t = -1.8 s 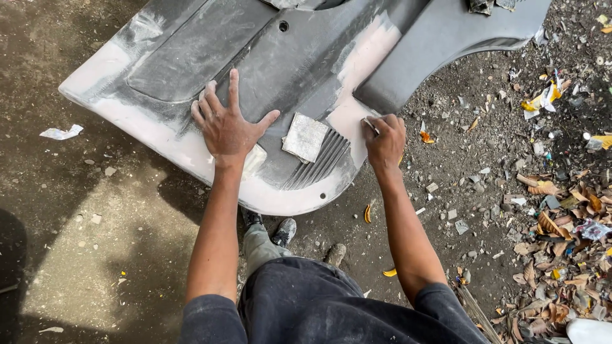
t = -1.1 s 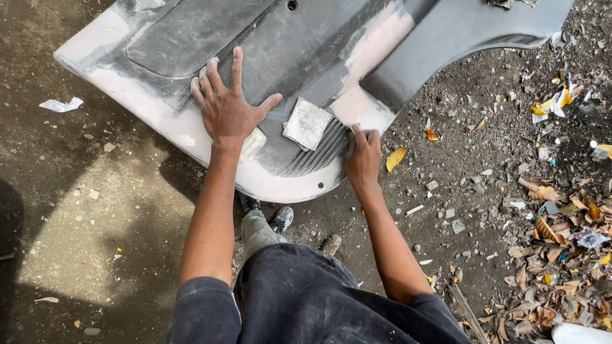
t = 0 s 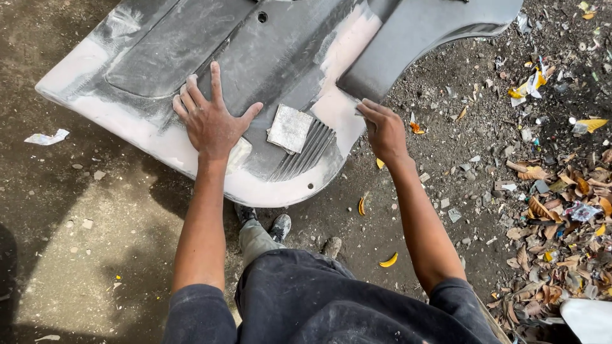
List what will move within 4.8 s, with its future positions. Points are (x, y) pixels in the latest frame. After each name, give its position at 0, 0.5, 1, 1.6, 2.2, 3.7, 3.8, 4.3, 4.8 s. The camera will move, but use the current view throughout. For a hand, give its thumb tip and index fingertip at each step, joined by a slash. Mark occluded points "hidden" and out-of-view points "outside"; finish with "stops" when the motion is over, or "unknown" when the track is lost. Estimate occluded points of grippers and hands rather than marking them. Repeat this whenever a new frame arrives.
small folded gray sandpaper piece: (361, 109) (342, 149) (352, 143) (371, 160) (354, 152) (340, 151) (347, 138) (344, 146) (350, 129)
left hand: (262, 108)/(212, 64) (260, 107)/(210, 64) (260, 107)/(212, 62) (262, 105)/(211, 60) (261, 102)/(211, 55) (258, 106)/(213, 54) (257, 107)/(211, 54) (256, 107)/(207, 56) (250, 104)/(204, 54)
right hand: (363, 120)/(357, 114) (364, 154)/(346, 137) (370, 157)/(354, 138) (378, 159)/(374, 150) (355, 144)/(360, 154) (348, 145)/(349, 155) (349, 139)/(350, 148) (349, 141)/(352, 151) (348, 132)/(352, 145)

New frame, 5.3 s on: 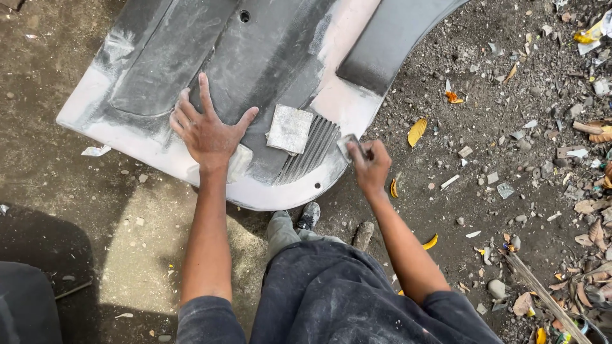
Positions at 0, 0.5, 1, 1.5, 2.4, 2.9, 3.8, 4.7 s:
small folded gray sandpaper piece: (349, 147) (373, 124) (364, 139) (364, 139) (377, 124) (345, 147) (346, 149) (365, 141)
left hand: (256, 111)/(200, 73) (262, 110)/(205, 73) (263, 114)/(206, 73) (263, 117)/(207, 76) (263, 116)/(208, 76) (255, 119)/(200, 79) (257, 123)/(203, 81) (261, 126)/(205, 88)
right hand: (354, 139)/(361, 150) (367, 126)/(375, 136) (363, 136)/(373, 146) (366, 135)/(374, 146) (368, 128)/(377, 141) (350, 143)/(361, 154) (353, 144)/(361, 155) (362, 140)/(373, 151)

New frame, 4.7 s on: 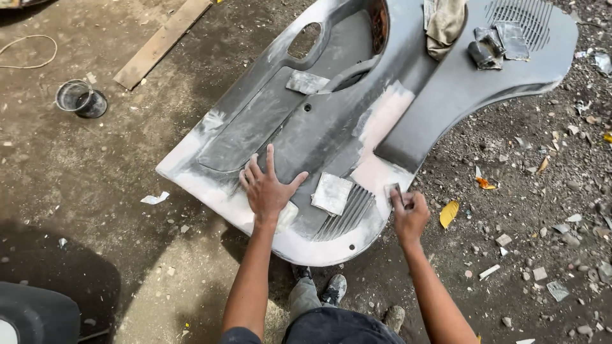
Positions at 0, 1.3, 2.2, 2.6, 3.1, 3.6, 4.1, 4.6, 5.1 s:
small folded gray sandpaper piece: (393, 193) (383, 202) (394, 188) (380, 205) (396, 169) (370, 202) (413, 164) (382, 186) (392, 176)
left hand: (307, 174)/(268, 142) (305, 176)/(266, 143) (305, 172)/(266, 139) (304, 170)/(265, 137) (299, 164)/(263, 132) stops
right hand: (391, 193)/(400, 203) (395, 196)/(403, 206) (398, 186)/(407, 198) (388, 194)/(397, 204) (389, 176)/(397, 185) (379, 192)/(387, 202) (411, 165)/(413, 164) (401, 201)/(381, 182) (399, 196)/(382, 177)

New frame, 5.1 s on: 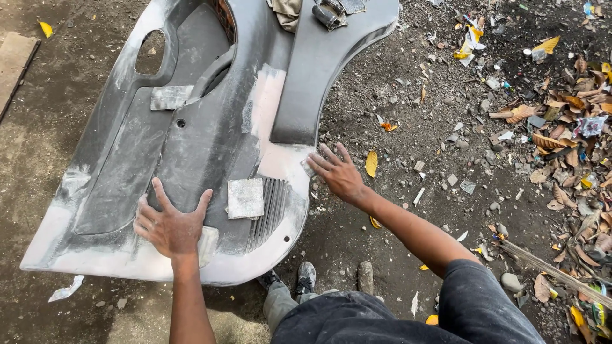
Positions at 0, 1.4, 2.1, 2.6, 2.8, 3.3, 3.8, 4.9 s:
small folded gray sandpaper piece: (309, 166) (299, 166) (300, 177) (296, 172) (299, 193) (309, 192) (308, 179) (300, 171)
right hand: (322, 182)/(300, 171) (312, 184)/(291, 173) (308, 179)/(300, 173) (294, 178)/(305, 180) (294, 186)/(304, 187) (303, 188)/(314, 189) (305, 184)/(314, 185) (299, 180)/(307, 183)

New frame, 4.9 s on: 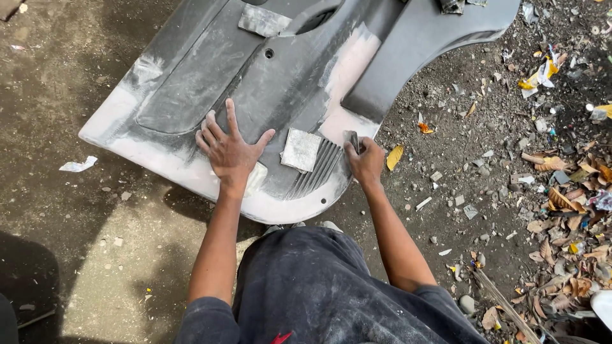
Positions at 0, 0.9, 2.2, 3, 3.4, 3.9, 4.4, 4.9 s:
small folded gray sandpaper piece: (351, 140) (352, 132) (352, 156) (354, 163) (354, 127) (356, 158) (357, 155) (361, 138)
right hand: (347, 149)/(353, 154) (346, 144)/(351, 150) (348, 151)/(354, 155) (351, 161)/(355, 165) (349, 138)/(355, 148) (351, 153)/(359, 160) (354, 155)/(361, 164) (355, 148)/(362, 155)

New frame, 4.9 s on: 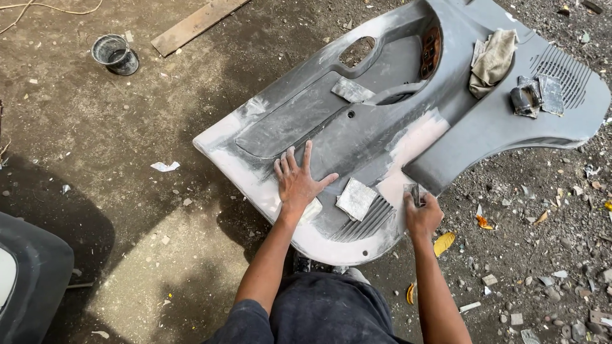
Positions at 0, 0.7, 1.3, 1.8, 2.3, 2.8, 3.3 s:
small folded gray sandpaper piece: (412, 193) (399, 210) (423, 171) (407, 216) (418, 206) (418, 209) (421, 220)
right hand: (405, 201)/(411, 209) (397, 204)/(401, 213) (419, 176)/(422, 183) (403, 212)/(411, 220) (407, 208)/(411, 215) (408, 210)/(415, 223) (414, 216)/(421, 229)

